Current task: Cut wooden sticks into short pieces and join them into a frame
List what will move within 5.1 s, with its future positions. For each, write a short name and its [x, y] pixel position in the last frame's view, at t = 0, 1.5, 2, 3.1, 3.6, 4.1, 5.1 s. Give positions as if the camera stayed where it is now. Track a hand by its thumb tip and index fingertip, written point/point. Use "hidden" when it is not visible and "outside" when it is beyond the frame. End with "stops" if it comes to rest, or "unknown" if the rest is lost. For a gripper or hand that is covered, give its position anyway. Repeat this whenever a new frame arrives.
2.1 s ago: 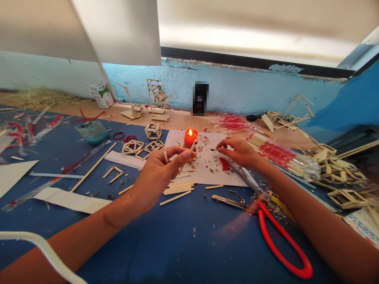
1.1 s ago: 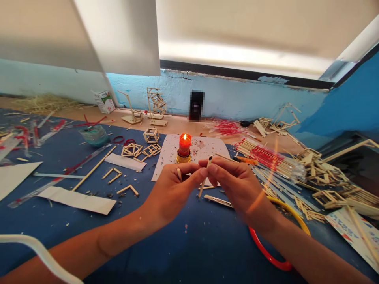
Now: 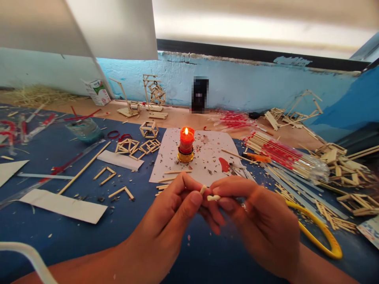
short wooden stick: [214, 198] [212, 197] [212, 195] [227, 171] [216, 189] [258, 201] [174, 196]
short wooden stick: [203, 191] [208, 193] [208, 190] [215, 187] [211, 208] [254, 222] [170, 209]
left hand: [201, 191]/[212, 205] [206, 196]/[209, 211] [206, 198]/[211, 212] [207, 243]/[210, 232] unknown
right hand: [221, 203]/[215, 203] [225, 202]/[216, 199] [223, 197]/[215, 193] [229, 179]/[226, 179] [224, 190]/[220, 191] [258, 207]/[254, 201] [179, 196]/[177, 202]

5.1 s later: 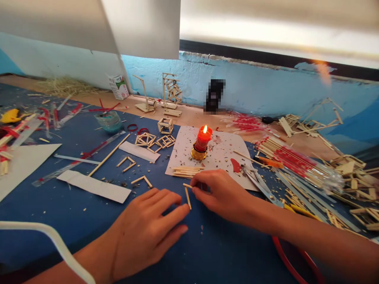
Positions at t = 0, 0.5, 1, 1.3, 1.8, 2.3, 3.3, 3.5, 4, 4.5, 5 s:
short wooden stick: [190, 187] [192, 187] [197, 187] [194, 187] [195, 187] [196, 188] [203, 188] stops
short wooden stick: hidden hidden hidden hidden hidden hidden hidden hidden [194, 170] [185, 166] [197, 162]
left hand: [182, 218]/[188, 210] [184, 229]/[195, 209] [187, 217]/[191, 192] [195, 209]/[194, 184] [197, 208]/[196, 189] [196, 210]/[194, 187] [171, 124]/[170, 127] [180, 142]/[183, 137] [187, 175]/[186, 179] [188, 167]/[185, 167] [229, 173]/[218, 169]
right hand: [195, 188]/[192, 194] [196, 188]/[192, 192] [197, 188]/[194, 191] [197, 188]/[196, 193] [197, 187]/[195, 192] [198, 188]/[195, 194] [250, 155]/[245, 157] [259, 158]/[254, 159] [250, 167]/[251, 171] [251, 167]/[249, 170] [252, 172]/[256, 170]

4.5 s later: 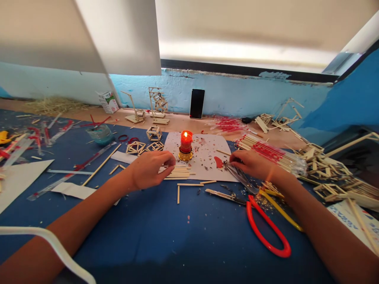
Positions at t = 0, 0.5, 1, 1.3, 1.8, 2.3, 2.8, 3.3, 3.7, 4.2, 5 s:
thin glue stick with blackened tip: [229, 164] [218, 160] [212, 173] [212, 173] [211, 133] [194, 133] [191, 134] [191, 134] [192, 134] [179, 131] [172, 139]
short wooden stick: [171, 167] [175, 160] [184, 169] [181, 170] [139, 127] [161, 138] [162, 138] [161, 139] [161, 139] [165, 159] [167, 157]
left hand: [173, 167]/[172, 168] [199, 165]/[192, 164] [217, 180]/[207, 173] [214, 175]/[205, 173] [156, 128]/[151, 143] [166, 143]/[169, 141] [166, 139]/[172, 144] [163, 140]/[168, 145] [163, 141]/[169, 144] [172, 142]/[173, 151] [174, 150]/[170, 159]
right hand: [232, 162]/[230, 165] [221, 164]/[224, 162] [212, 183]/[217, 179] [212, 182]/[216, 180] [214, 138]/[213, 139] [195, 134]/[194, 132] [192, 135]/[191, 133] [193, 137]/[192, 134] [195, 137]/[193, 133] [188, 128]/[186, 127] [181, 135]/[182, 135]

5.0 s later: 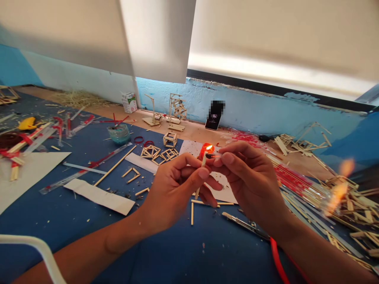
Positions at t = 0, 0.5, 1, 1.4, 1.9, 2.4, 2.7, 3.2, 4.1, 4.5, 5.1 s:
thin glue stick with blackened tip: [213, 156] [212, 157] [213, 157] [213, 158] [210, 159] [212, 158] [219, 146] [242, 150] [243, 179] hidden hidden
short wooden stick: [201, 174] [201, 175] [202, 176] [201, 176] [201, 176] [201, 174] [201, 164] [201, 161] [219, 188] [227, 198] [234, 213]
left hand: [214, 169]/[207, 179] [211, 168]/[204, 178] [211, 169]/[205, 179] [211, 169]/[206, 177] [212, 168]/[207, 176] [213, 165]/[209, 174] [210, 157]/[209, 165] [209, 152]/[206, 162] [226, 180]/[223, 184] [230, 193]/[231, 200] [193, 209]/[192, 183]
right hand: [224, 153]/[224, 153] [220, 158]/[227, 156] [217, 161]/[227, 159] [216, 162]/[224, 162] [213, 163]/[222, 163] [215, 159]/[223, 161] [221, 150]/[225, 151] [246, 154]/[243, 155] [246, 179]/[243, 180] [229, 204]/[221, 196] [218, 203]/[213, 204]

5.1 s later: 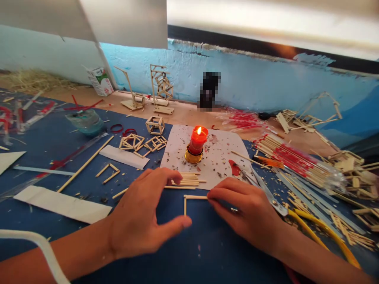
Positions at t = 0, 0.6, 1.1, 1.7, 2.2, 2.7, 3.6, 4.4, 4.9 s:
thin glue stick with blackened tip: hidden [240, 167] [240, 167] [240, 167] [240, 167] [240, 167] [240, 167] [240, 167] [246, 158]
short wooden stick: [233, 210] [196, 201] [196, 201] [196, 199] [188, 199] hidden hidden [199, 198] [199, 198]
left hand: [183, 210]/[180, 179] [184, 217]/[188, 187] [183, 219]/[189, 189] [181, 216]/[187, 194] [182, 217]/[188, 191] [181, 218]/[188, 192] [181, 218]/[187, 191] [183, 211]/[186, 189] [179, 181]/[182, 182]
right hand: [213, 199]/[206, 201] [210, 201]/[204, 201] [210, 201]/[203, 202] [208, 200]/[205, 200] [192, 198]/[188, 202] [189, 199]/[186, 201] [192, 203]/[185, 200] [251, 162]/[246, 163] [248, 162]/[246, 164]

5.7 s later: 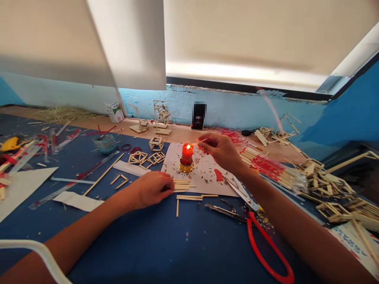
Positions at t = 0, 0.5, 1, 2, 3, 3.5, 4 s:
thin glue stick with blackened tip: [197, 143] [196, 144] [195, 146] [193, 143] [182, 164] stops
short wooden stick: [180, 187] [168, 180] [183, 166] [175, 176] [176, 184] stops
left hand: [171, 190]/[171, 193] [171, 181]/[174, 177] [184, 168]/[188, 177] [181, 166]/[181, 169] [180, 175]/[177, 180] [181, 176]/[177, 181] [181, 175]/[179, 182]
right hand: [199, 144]/[197, 143] [200, 145]/[197, 145] [197, 146]/[195, 145] [200, 145]/[199, 144] [190, 164]/[191, 165] [189, 169]/[194, 166] [189, 173]/[192, 171]

